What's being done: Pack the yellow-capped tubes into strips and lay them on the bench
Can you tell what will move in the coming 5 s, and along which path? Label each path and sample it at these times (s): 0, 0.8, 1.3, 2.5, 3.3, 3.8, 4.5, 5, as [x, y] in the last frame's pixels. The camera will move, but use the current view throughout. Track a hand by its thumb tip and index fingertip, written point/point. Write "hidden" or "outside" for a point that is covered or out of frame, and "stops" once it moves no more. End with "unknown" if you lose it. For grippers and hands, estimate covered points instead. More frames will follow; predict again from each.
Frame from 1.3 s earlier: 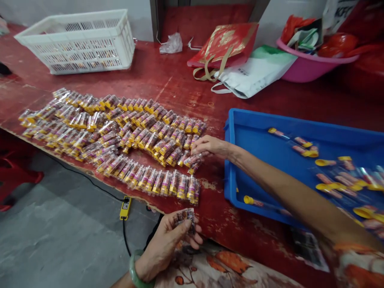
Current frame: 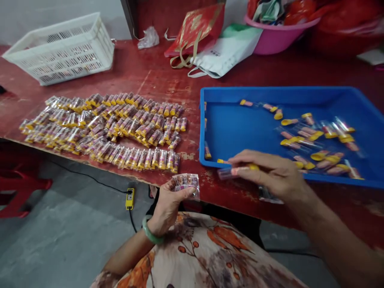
stack of printed plastic sleeves: [187, 186] [190, 191] [204, 191] [198, 184] [199, 188] [198, 189] [198, 194] [198, 196]
yellow-capped tube: [238, 171] [215, 205] [219, 213] [232, 210] [217, 194] stops
left hand: [195, 188]/[191, 179] [197, 189]/[196, 184] [214, 193]/[211, 188] [213, 184]/[207, 188] [217, 192]/[215, 193] [216, 195]/[213, 198] [221, 202]/[214, 200] [220, 203]/[215, 203]
right hand: [239, 169]/[234, 164] [211, 197]/[214, 206] [215, 201]/[217, 207] [231, 216]/[236, 211] [222, 209]/[224, 202] [224, 207]/[220, 205] [224, 212]/[216, 209] [225, 212]/[221, 209]

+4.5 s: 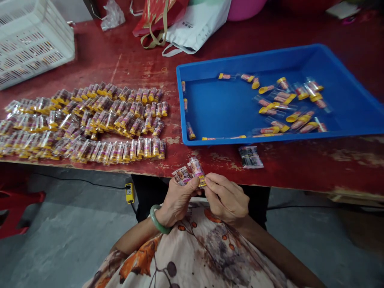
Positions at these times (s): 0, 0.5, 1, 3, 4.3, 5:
stack of printed plastic sleeves: [182, 174] [182, 176] [181, 174] [154, 172] [163, 172] [164, 172]
yellow-capped tube: [185, 104] [185, 104] [185, 104] [185, 105] [189, 181] [190, 192]
left hand: [202, 177]/[198, 177] [202, 179]/[199, 180] [200, 177]/[199, 180] [163, 170]/[167, 169] [166, 168]/[169, 165] [172, 168]/[170, 165]
right hand: [207, 186]/[199, 185] [208, 186]/[203, 183] [207, 188]/[201, 185] [185, 104]/[189, 104] [194, 178]/[193, 172] [192, 194]/[196, 188]

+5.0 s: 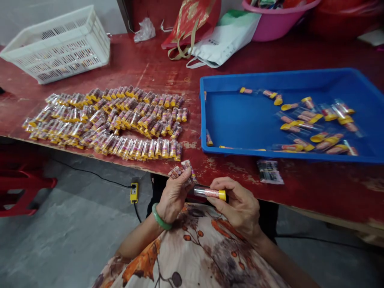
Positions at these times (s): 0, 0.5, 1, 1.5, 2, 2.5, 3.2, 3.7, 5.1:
stack of printed plastic sleeves: [182, 172] [187, 172] [189, 173] [189, 172] [186, 173] [189, 174] stops
yellow-capped tube: [210, 193] [217, 187] [217, 190] [213, 189] [220, 193] [218, 192] [218, 192] [212, 188] [220, 194]
left hand: [191, 169]/[188, 166] [194, 169]/[193, 169] [197, 170]/[195, 168] [201, 176]/[199, 174] [194, 169]/[190, 169] [195, 169]/[193, 172] [196, 169]/[195, 173] [200, 173]/[199, 172] [197, 170]/[197, 167]
right hand: [210, 196]/[216, 191] [213, 194]/[220, 189] [215, 195]/[218, 192] [210, 193]/[214, 191] [218, 197]/[225, 194] [216, 196]/[223, 193] [217, 196]/[223, 194] [212, 196]/[214, 192] [221, 192]/[218, 195]

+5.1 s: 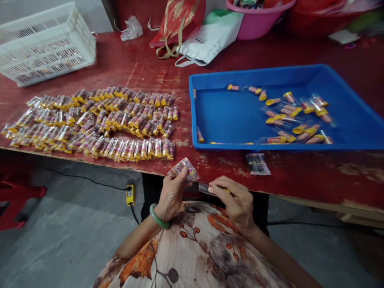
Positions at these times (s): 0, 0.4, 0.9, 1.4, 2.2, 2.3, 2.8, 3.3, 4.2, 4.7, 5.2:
stack of printed plastic sleeves: [183, 170] [186, 173] [184, 172] [186, 174] [184, 178] [184, 179] [188, 182] [188, 182] [177, 182] [157, 174] [141, 176]
yellow-capped tube: [211, 190] [211, 191] [221, 186] [211, 190] [203, 186] [202, 185] [203, 183] [203, 184] [189, 179] [167, 168] [143, 111]
left hand: [188, 168]/[188, 165] [195, 173]/[194, 171] [190, 168]/[190, 171] [193, 172]/[193, 175] [197, 178]/[199, 178] [200, 181]/[201, 180] [206, 188]/[205, 186] [206, 191]/[204, 186] [193, 184]/[194, 182] [170, 176]/[173, 177] [144, 170]/[150, 170]
right hand: [212, 187]/[210, 191] [199, 183]/[199, 187] [221, 187]/[220, 181] [213, 197]/[210, 195] [212, 201]/[212, 189] [208, 198]/[214, 188] [207, 192]/[213, 186] [213, 196]/[208, 190] [201, 190]/[193, 186] [161, 166]/[163, 159] [135, 113]/[143, 116]

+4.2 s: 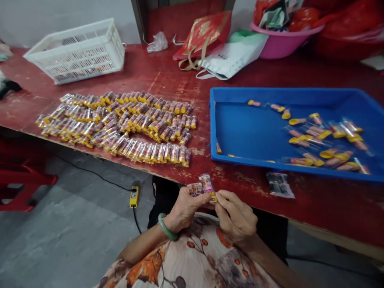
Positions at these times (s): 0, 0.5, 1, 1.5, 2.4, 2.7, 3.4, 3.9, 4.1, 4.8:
stack of printed plastic sleeves: [194, 190] [175, 178] [159, 178] [187, 185] [227, 187] [235, 184] [220, 178] [227, 160] [247, 163] [242, 168]
dark stack of printed plastic sleeves: [280, 185] [280, 185] [280, 185] [280, 185] [279, 179] [294, 187] [297, 191] [300, 194] stops
yellow-capped tube: [208, 189] [187, 174] [166, 115] hidden hidden hidden hidden hidden hidden hidden
yellow-capped tube: [218, 147] [218, 147] [218, 147] [218, 147] [218, 147] [218, 147] [220, 144] [260, 154] [259, 173] [265, 194]
left hand: [213, 194]/[212, 192] [190, 182]/[191, 184] [163, 172]/[167, 173] [194, 185]/[195, 184] [233, 186]/[232, 188] [240, 188]/[231, 182] [224, 174]/[221, 175] [233, 159]/[230, 156] [255, 166]/[252, 166] [243, 165]/[238, 175]
right hand: [219, 201]/[212, 196] [182, 171]/[182, 164] [158, 117]/[166, 120] [292, 159]/[291, 163] [272, 181]/[285, 175] [289, 188]/[300, 182] [222, 141]/[222, 139] [263, 162]/[264, 160] [256, 173]/[262, 172] [266, 196]/[274, 186]

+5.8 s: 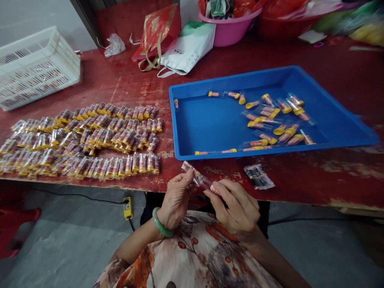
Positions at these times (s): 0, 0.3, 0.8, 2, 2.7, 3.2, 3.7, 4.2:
stack of printed plastic sleeves: [192, 172] [197, 171] [205, 175] [203, 178] [161, 163] hidden hidden hidden
yellow-capped tube: [209, 186] [209, 187] [206, 179] [204, 182] [154, 167] hidden hidden hidden
left hand: [192, 170]/[196, 179] [202, 178]/[199, 176] [206, 185]/[208, 178] [206, 194]/[208, 187] [161, 175]/[164, 165] [139, 178]/[143, 174] [189, 180]/[188, 177] [269, 184]/[266, 179]
right hand: [210, 192]/[212, 186] [204, 188]/[209, 182] [208, 190]/[214, 181] [211, 195]/[207, 187] [157, 162]/[162, 150] unknown

